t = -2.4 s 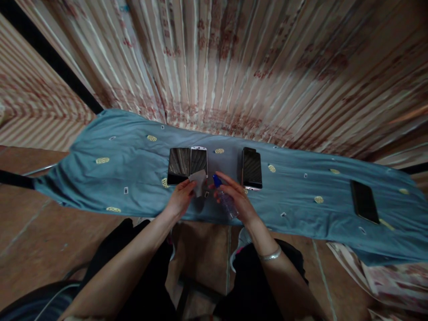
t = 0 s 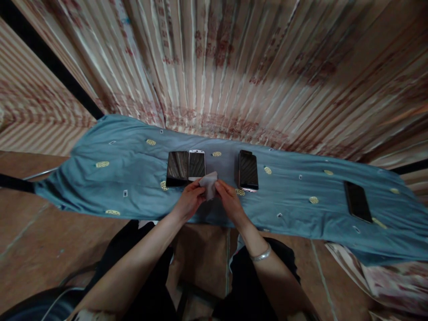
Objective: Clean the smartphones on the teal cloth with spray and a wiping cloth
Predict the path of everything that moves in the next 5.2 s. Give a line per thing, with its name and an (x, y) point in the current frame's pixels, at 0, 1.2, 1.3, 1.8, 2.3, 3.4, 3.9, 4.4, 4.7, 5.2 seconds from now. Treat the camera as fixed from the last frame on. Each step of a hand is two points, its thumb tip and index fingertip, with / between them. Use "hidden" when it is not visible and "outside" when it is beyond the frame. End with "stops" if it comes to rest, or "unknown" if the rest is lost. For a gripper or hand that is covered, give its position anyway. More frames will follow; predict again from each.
small grey-white wiping cloth: (209, 185) (202, 183) (202, 183) (203, 183) (205, 179) (229, 174) (229, 170) (213, 172) stops
black smartphone: (178, 167) (179, 167) (179, 167) (178, 166) (180, 167) (209, 184) (206, 188) (208, 189) (209, 191) (212, 193)
left hand: (208, 189)/(210, 182) (190, 183)/(172, 160) (189, 183)/(172, 159) (186, 182)/(169, 157) (189, 184)/(169, 158) (203, 184)/(197, 171) (199, 179)/(208, 182) unknown
right hand: (213, 182)/(208, 188) (205, 181)/(206, 187) (206, 181)/(206, 188) (206, 181)/(206, 187) (208, 179)/(208, 185) (222, 176)/(223, 180) (227, 171)/(227, 181) (218, 180)/(214, 169) stops

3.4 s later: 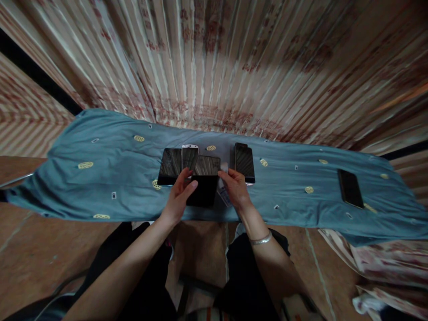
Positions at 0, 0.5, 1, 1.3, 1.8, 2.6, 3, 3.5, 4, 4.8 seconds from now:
small grey-white wiping cloth: (224, 169) (224, 165) (207, 168) (210, 166) (208, 166) (200, 170) (194, 174) (193, 177) (188, 180) (184, 192)
black smartphone: (204, 181) (201, 184) (203, 186) (204, 187) (208, 190) (204, 190) (203, 186) (202, 185) (199, 182) (194, 177)
left hand: (197, 181)/(191, 168) (193, 176)/(203, 178) unknown
right hand: (217, 171)/(219, 175) (222, 167)/(223, 177) (213, 176)/(208, 164) (217, 174)/(208, 164) (215, 174)/(207, 163) (209, 178)/(199, 168) (205, 183)/(195, 173) (202, 186)/(192, 176) (198, 191)/(186, 181) (188, 204)/(179, 196)

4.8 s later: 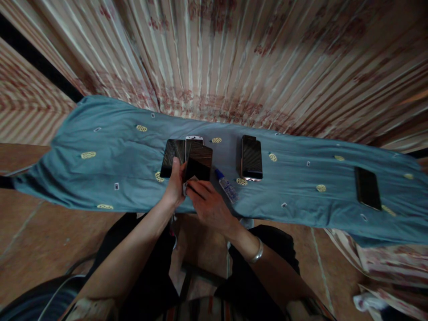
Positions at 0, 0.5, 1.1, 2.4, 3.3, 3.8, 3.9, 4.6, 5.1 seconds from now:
small grey-white wiping cloth: (187, 185) (191, 187) (195, 186) (202, 180) (204, 177) (208, 172) (208, 172) (213, 168) (216, 166)
black smartphone: (198, 170) (193, 167) (193, 164) (198, 170) (200, 172) (203, 175) (203, 174) (205, 176) (205, 178)
left hand: (178, 153)/(199, 158) (172, 151)/(194, 156) (173, 154)/(194, 155) (182, 155)/(201, 156) (187, 156)/(202, 159) (191, 158)/(202, 165) (191, 158)/(202, 165) (193, 161)/(204, 168) (195, 162)/(205, 170)
right hand: (191, 198)/(181, 190) (196, 198)/(188, 189) (202, 195)/(193, 188) (210, 186)/(199, 180) (212, 184)/(201, 175) (216, 179)/(206, 170) (215, 179)/(205, 171) (221, 175)/(211, 167) (225, 173)/(214, 164)

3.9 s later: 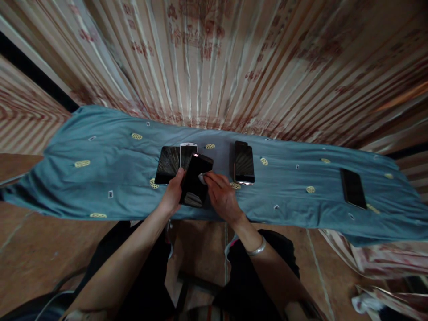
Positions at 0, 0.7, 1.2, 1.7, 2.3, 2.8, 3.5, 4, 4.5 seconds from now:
small grey-white wiping cloth: (202, 177) (206, 174) (209, 171) (211, 169) (210, 169) (210, 168) (205, 170) (203, 171) (200, 174)
black smartphone: (197, 180) (199, 182) (199, 183) (201, 187) stops
left hand: (185, 164)/(196, 171) (187, 167)/(198, 174) (189, 168)/(199, 175) (194, 171)/(203, 180) (199, 174)/(208, 183) (199, 175)/(208, 182) (200, 174)/(208, 182) (199, 173)/(208, 181) (197, 172)/(206, 181)
right hand: (209, 184)/(198, 176) (215, 180)/(205, 172) (218, 178)/(208, 170) (220, 177)/(209, 168) (218, 176)/(208, 167) (219, 176)/(208, 166) (215, 179)/(204, 168) (213, 180)/(201, 170) (209, 183)/(199, 174)

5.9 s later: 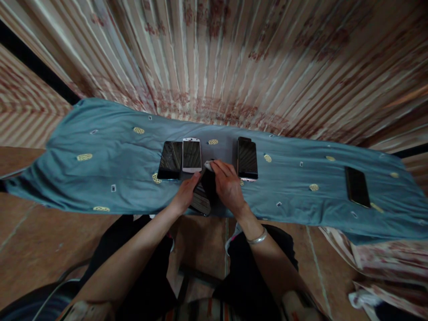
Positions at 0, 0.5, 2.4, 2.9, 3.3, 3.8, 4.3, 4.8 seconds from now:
small grey-white wiping cloth: (208, 165) (210, 165) (195, 169) (192, 175) (192, 176) (185, 186) (188, 185) (192, 184)
black smartphone: (205, 188) (201, 183) (205, 173) (203, 173) (204, 172) (197, 168) (191, 163) (186, 160)
left hand: (201, 170)/(211, 180) (195, 165)/(207, 174) (192, 159)/(208, 169) (190, 156)/(204, 168) (191, 155)/(203, 169) (180, 151)/(200, 159) (171, 146)/(192, 152) (164, 143)/(187, 149)
right hand: (219, 173)/(207, 162) (218, 174)/(209, 163) (204, 181)/(192, 170) (200, 186)/(189, 175) (200, 185)/(189, 175) (190, 195)/(181, 187) (194, 195)/(184, 187) (199, 192)/(188, 185)

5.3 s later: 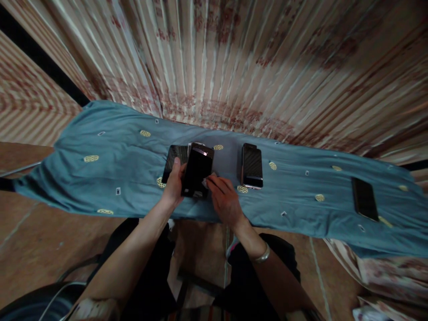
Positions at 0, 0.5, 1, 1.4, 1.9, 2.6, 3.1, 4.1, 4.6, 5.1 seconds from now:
small grey-white wiping cloth: (205, 182) (215, 173) (223, 167) (222, 167) (217, 167) (212, 168) (206, 172) (201, 179) (197, 184) (196, 189)
black smartphone: (197, 170) (203, 178) (208, 183) (211, 188) (211, 191) (208, 190) (210, 189) (210, 185) (210, 183) (210, 180)
left hand: (179, 154)/(200, 157) (189, 159)/(207, 165) (198, 164)/(211, 174) (204, 171)/(215, 183) stops
right hand: (213, 189)/(202, 180) (222, 180)/(211, 171) (230, 174)/(220, 165) (228, 173)/(220, 165) (224, 175)/(215, 164) (220, 178)/(211, 167) (216, 181)/(206, 170) (209, 190)/(199, 178) (205, 195)/(195, 182) (203, 199)/(193, 188)

